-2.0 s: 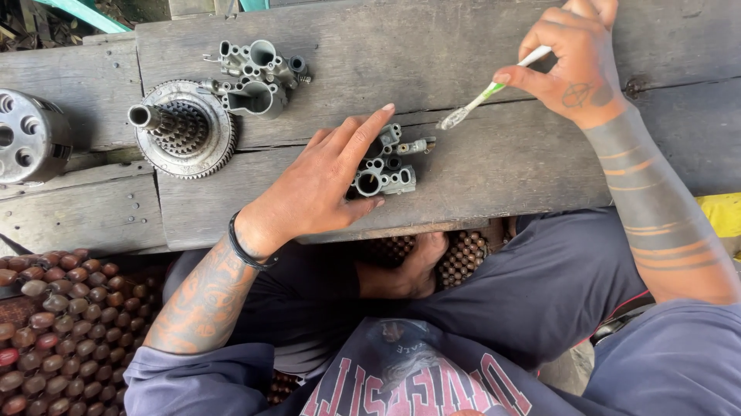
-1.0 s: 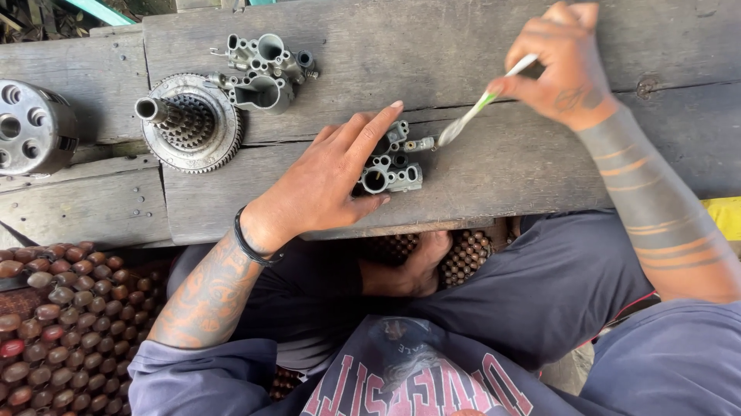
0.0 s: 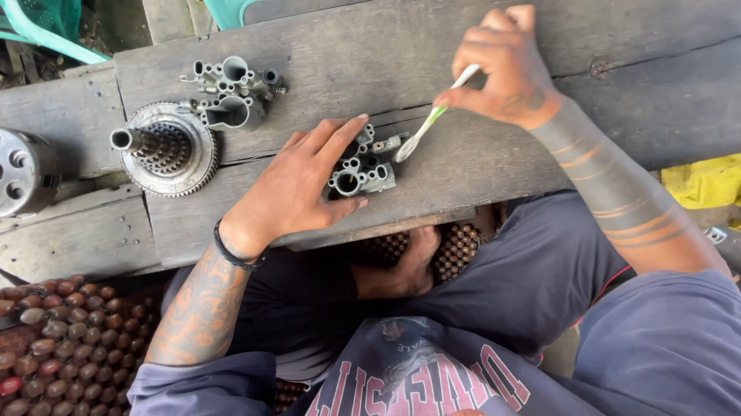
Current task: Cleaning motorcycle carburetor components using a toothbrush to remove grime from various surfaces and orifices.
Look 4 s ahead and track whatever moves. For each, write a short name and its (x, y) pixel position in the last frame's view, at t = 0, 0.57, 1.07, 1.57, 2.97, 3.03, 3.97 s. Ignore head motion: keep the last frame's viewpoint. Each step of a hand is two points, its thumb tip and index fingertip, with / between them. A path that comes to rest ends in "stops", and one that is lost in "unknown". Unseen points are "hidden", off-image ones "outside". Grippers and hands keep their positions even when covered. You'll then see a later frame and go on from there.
white and green toothbrush: (438, 112) (449, 78) hidden hidden (489, 108) (471, 149) (481, 109)
grey metal carburetor body: (364, 162) (362, 157) (220, 162) (318, 165) (362, 180) stops
left hand: (361, 205)/(365, 116) (369, 205)/(364, 116) (243, 207)/(194, 125) (308, 218)/(297, 118) (354, 224)/(330, 152) (354, 227)/(328, 155) (343, 213)/(332, 154)
right hand: (432, 113)/(466, 82) (445, 67)/(475, 54) unknown

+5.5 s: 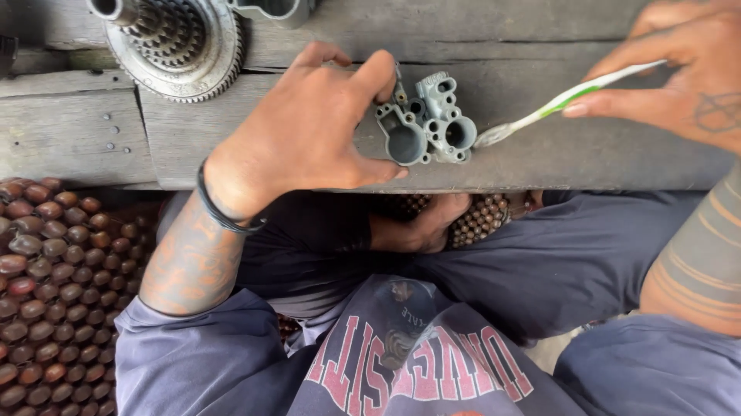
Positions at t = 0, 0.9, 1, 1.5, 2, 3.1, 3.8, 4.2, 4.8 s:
white and green toothbrush: (567, 99) (524, 106) (535, 89) (536, 94) (536, 96) (565, 81) (534, 95) (543, 91) (534, 104)
grey metal carburetor body: (425, 121) (426, 108) stops
left hand: (391, 163)/(378, 94) (396, 163)/(428, 50) (397, 162)/(428, 49) (402, 161)/(429, 51) (400, 161)/(428, 49) stops
right hand: (570, 115)/(581, 84) (547, 110)/(569, 80) (556, 99)/(582, 58) (562, 96)/(591, 54) (560, 101)/(589, 59) (575, 91)/(610, 46) (555, 100)/(585, 58) (557, 99)/(585, 65) (547, 116)/(570, 94)

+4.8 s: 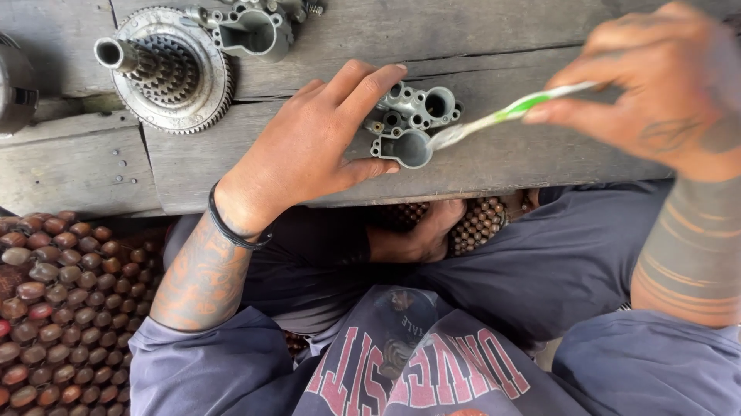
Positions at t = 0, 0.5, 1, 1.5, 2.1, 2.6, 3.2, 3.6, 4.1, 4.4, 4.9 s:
white and green toothbrush: (515, 111) (455, 132) (497, 109) (493, 115) (544, 64) (498, 76) (462, 88) (495, 64) (508, 68) (533, 27) (601, 0)
grey metal carburetor body: (412, 121) (411, 126) (410, 124) (411, 125) (411, 128) (414, 127) (418, 124) (421, 121) (426, 121) (427, 122) (431, 113)
left hand: (386, 171)/(400, 69) (386, 171)/(401, 71) (388, 171)/(399, 70) (387, 174)/(395, 71) (383, 177)/(394, 73) (369, 170)/(386, 63) (381, 165)/(393, 83) (385, 163)/(396, 79) (388, 165)/(400, 80) (389, 166)/(400, 81) (413, 170)/(377, 117)
right hand: (529, 122)/(549, 99) (491, 129)/(502, 103) (531, 100)/(536, 74) (540, 95)/(542, 72) (577, 59)/(589, 31) (529, 68)/(538, 30) (513, 59)/(505, 42) (536, 50)/(542, 14) (540, 57)/(554, 29) outside (637, 15)/(645, 5)

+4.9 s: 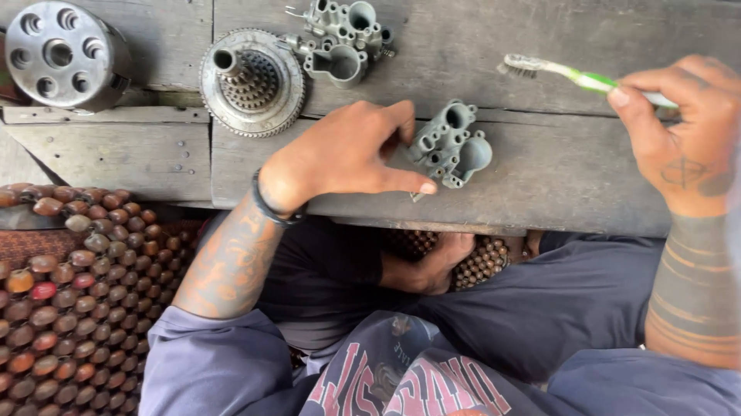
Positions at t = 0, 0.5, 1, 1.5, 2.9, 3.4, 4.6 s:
white and green toothbrush: (588, 80) (544, 131) (573, 111) (549, 146) (552, 153) (541, 160) (548, 159)
grey metal carburetor body: (448, 147) (438, 150) (437, 148) (427, 155) (434, 157) (434, 159) (434, 163)
left hand: (427, 193)/(400, 145) (411, 193)/(418, 94) (426, 202)/(423, 102) (409, 189)/(418, 109) (422, 193)/(426, 107) (422, 194)/(426, 107) (422, 201)/(427, 112)
right hand: (615, 95)/(622, 88) (568, 134)/(575, 116) (587, 121)/(600, 104) (576, 136)/(582, 121) (569, 148)/(585, 134) (561, 150)/(573, 138) (567, 150)/(578, 133)

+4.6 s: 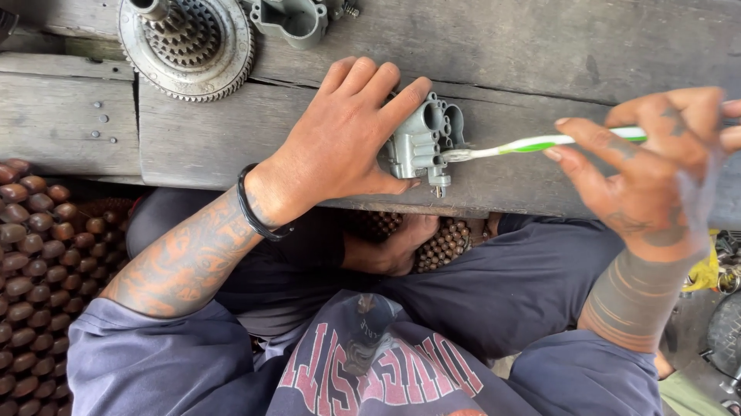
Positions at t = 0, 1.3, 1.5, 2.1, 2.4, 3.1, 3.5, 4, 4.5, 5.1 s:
white and green toothbrush: (533, 144) (528, 151) (525, 155) (515, 160) (501, 156) (508, 164) (523, 159) (527, 161) (523, 163) (519, 168)
right hand: (552, 137)/(566, 120) (552, 145)/(562, 136) (544, 150)/(554, 140) (536, 159)/(541, 143) (525, 164)/(524, 149) (542, 168)/(531, 153) (558, 158)/(553, 149) (561, 162)/(555, 152) (557, 163)/(550, 156) (550, 162)/(544, 156)

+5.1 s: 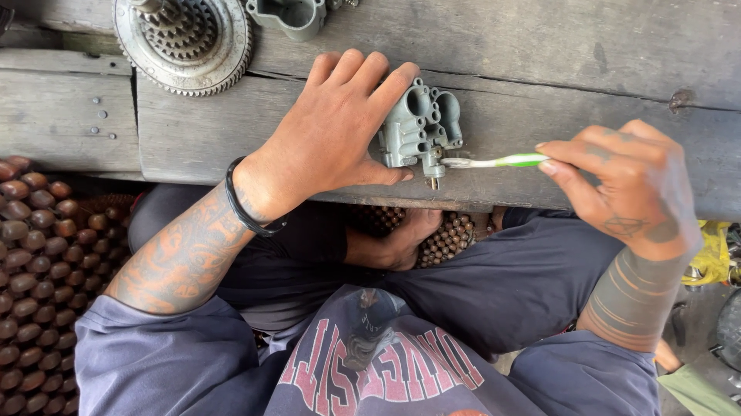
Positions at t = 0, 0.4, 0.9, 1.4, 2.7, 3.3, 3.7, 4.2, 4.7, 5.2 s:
white and green toothbrush: (519, 161) (524, 156) (524, 156) (522, 157) (509, 161) (498, 177) (514, 168) (497, 155) (504, 158) (505, 159)
left hand: (399, 174)/(411, 63) (400, 175)/(410, 63) (399, 177)/(411, 63) (399, 175)/(410, 63) (401, 176)/(410, 66) (401, 178)/(409, 66) (397, 179)/(412, 68) (398, 179)/(410, 69) (400, 189)/(412, 70) (400, 190)/(411, 72)
right hand: (551, 155)/(545, 148) (555, 155)/(550, 146) (553, 154)/(548, 145) (552, 153)/(549, 145) (542, 160)/(540, 149) (533, 180)/(525, 169) (535, 174)/(527, 158) (514, 159)/(502, 151) (525, 159)/(513, 151) (522, 160)/(511, 152)

